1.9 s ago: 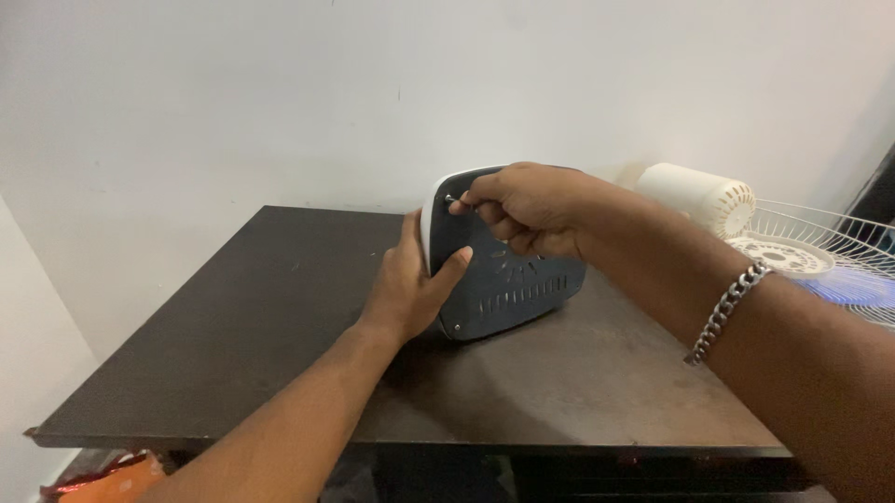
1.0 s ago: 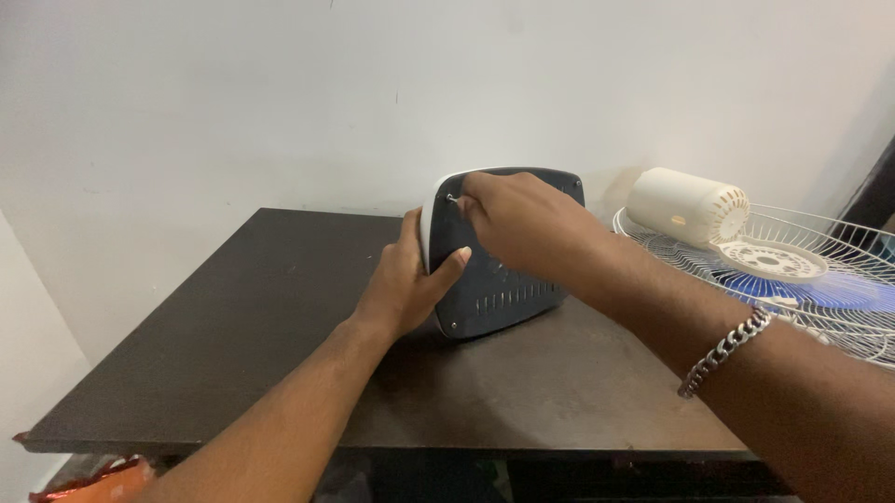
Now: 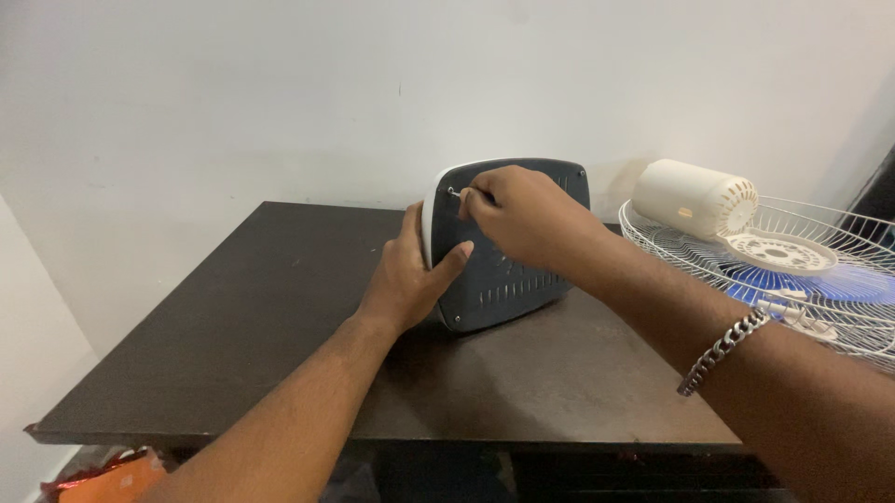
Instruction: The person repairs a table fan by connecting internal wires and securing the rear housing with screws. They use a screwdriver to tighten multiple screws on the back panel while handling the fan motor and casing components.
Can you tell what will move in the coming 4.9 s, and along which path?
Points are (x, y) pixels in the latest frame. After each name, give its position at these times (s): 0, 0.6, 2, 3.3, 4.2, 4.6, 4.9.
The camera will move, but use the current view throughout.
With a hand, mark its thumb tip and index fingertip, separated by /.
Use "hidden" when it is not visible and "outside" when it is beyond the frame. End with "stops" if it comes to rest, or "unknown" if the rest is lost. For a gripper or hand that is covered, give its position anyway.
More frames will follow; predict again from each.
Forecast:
table fan body with black vented base: (501, 251) (501, 254) (497, 273) (497, 275) (498, 259) (501, 255) (504, 248)
right hand: (473, 198)/(474, 219) (477, 195)/(472, 215) (475, 186)/(498, 233) (475, 199)/(486, 222) (471, 201)/(475, 207) (478, 199)/(475, 216) (477, 202)/(462, 226)

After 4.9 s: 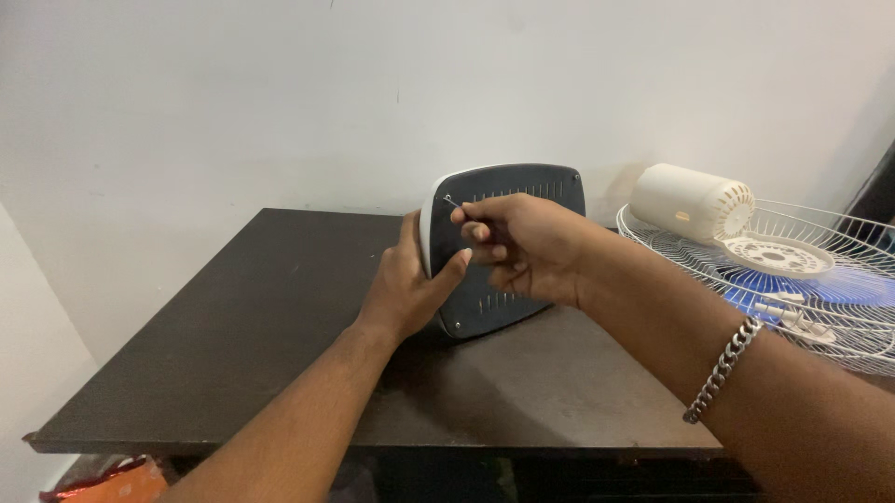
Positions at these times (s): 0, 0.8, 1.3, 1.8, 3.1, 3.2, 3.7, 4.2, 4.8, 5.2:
table fan body with black vented base: (503, 251) (502, 252) (501, 258) (503, 265) (502, 254) (502, 253) (496, 278) (502, 252) (502, 254) (502, 259)
small screwdriver: (461, 208) (488, 215) (458, 204) (457, 203) (492, 217) (485, 215) (451, 203) (493, 207) (495, 217) (456, 207)
right hand: (477, 205)/(462, 229) (476, 200)/(461, 195) (467, 199)/(460, 223) (467, 198)/(460, 227) (470, 210)/(469, 203) (471, 203)/(462, 205) (461, 208)/(469, 222) (479, 195)/(443, 192) (479, 207)/(457, 200) (466, 204)/(456, 223)

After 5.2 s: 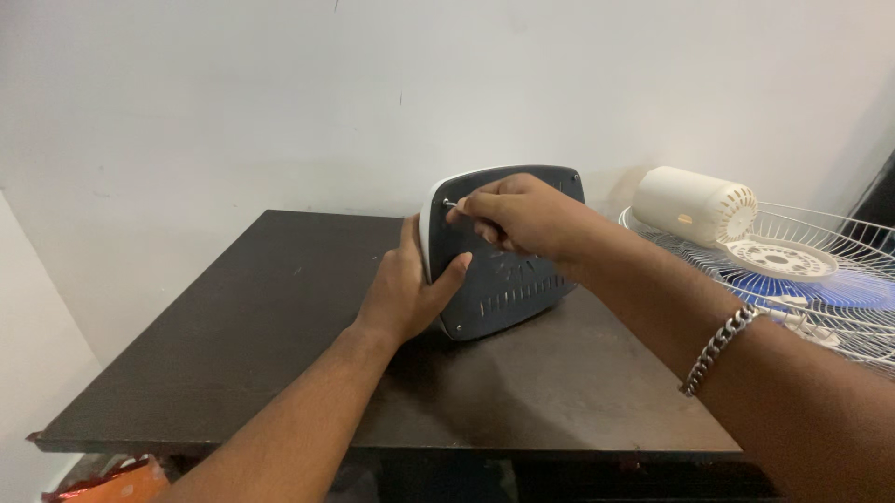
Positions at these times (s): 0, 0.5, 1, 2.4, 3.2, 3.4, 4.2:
small screwdriver: (456, 205) (468, 219) (496, 213) (486, 215) (494, 215) (494, 216) (453, 204)
right hand: (465, 202)/(456, 222) (470, 201)/(452, 222) (476, 200)/(445, 195) (476, 196)/(434, 206) (475, 205)/(460, 193) (474, 203)/(459, 186) (460, 204)/(459, 223)

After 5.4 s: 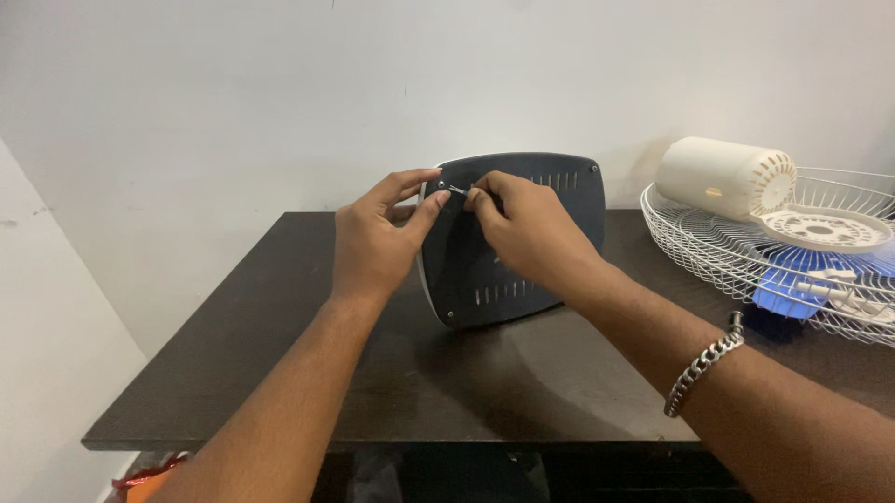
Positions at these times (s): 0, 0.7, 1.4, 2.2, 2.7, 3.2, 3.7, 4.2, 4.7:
table fan body with black vented base: (503, 249) (507, 238) (501, 230) (473, 228) (482, 234) (476, 234) (487, 238) (495, 241) (496, 243)
small screwdriver: (461, 191) (456, 193) (472, 180) (583, 195) (611, 215) (610, 217) (623, 216) (633, 215) (634, 216)
small metal screw: (442, 184) (442, 187) hidden hidden hidden hidden (406, 166) hidden hidden
left hand: (444, 197)/(436, 173) (444, 200)/(440, 182) (436, 183)/(426, 180) (393, 164)/(379, 171) (398, 175)/(389, 179) (391, 170)/(375, 173) (396, 187)/(398, 170) (403, 190)/(390, 172) (408, 202)/(406, 183)
right hand: (474, 192)/(474, 204) (467, 196)/(463, 205) (481, 187)/(467, 192) (532, 235)/(564, 217) (558, 239)/(588, 238) (559, 241)/(594, 241) (582, 228)/(602, 236) (594, 224)/(613, 232) (593, 227)/(609, 236)

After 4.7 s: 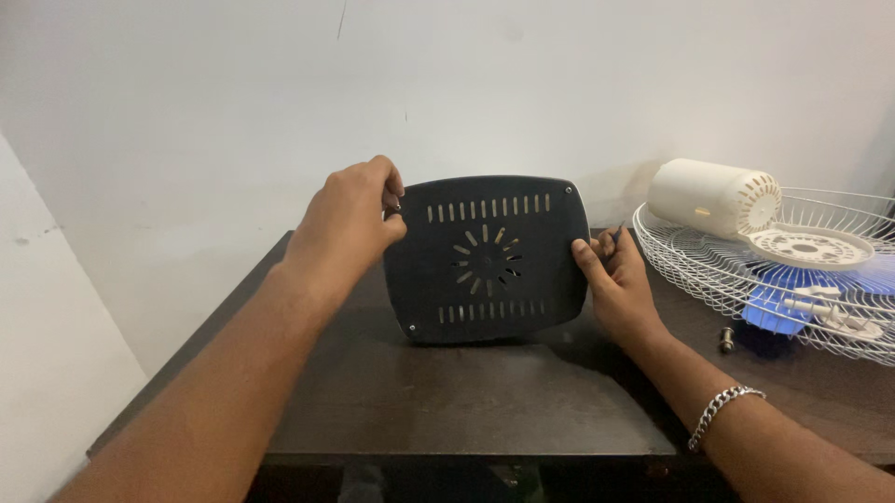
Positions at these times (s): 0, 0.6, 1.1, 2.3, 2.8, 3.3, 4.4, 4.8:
left hand: (397, 222)/(396, 204) (395, 204)/(375, 183) (399, 212)/(391, 195) (409, 198)/(384, 201) (400, 203)/(396, 204) (395, 200)/(381, 198) (376, 215)/(366, 212) (408, 199)/(399, 202)

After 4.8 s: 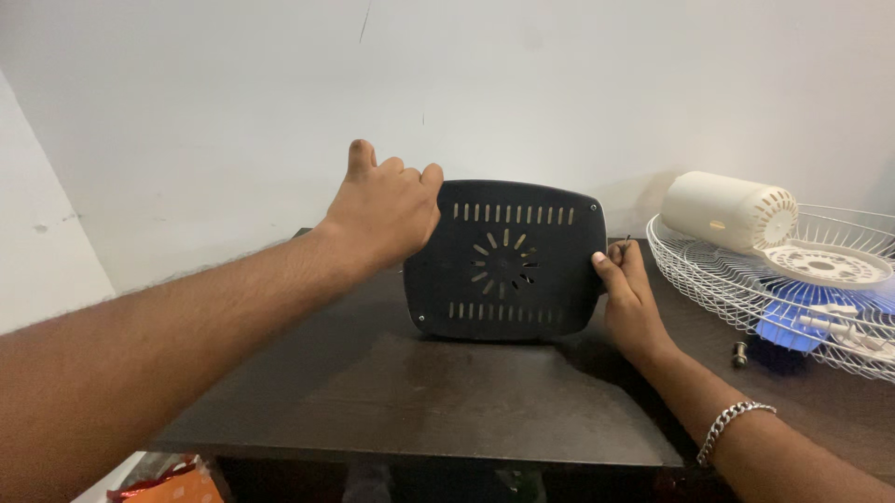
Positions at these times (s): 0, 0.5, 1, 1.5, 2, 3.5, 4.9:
left hand: (419, 202)/(409, 204) (444, 221)/(449, 202) (442, 223)/(439, 220) (449, 236)/(434, 215) (442, 223)/(435, 218) (456, 217)/(436, 205) (396, 217)/(380, 207)
right hand: (601, 257)/(605, 265) (611, 250)/(610, 256) (612, 251)/(609, 257) (612, 253)/(609, 260) (611, 251)/(607, 258) (613, 253)/(607, 258) (626, 255)/(613, 260)

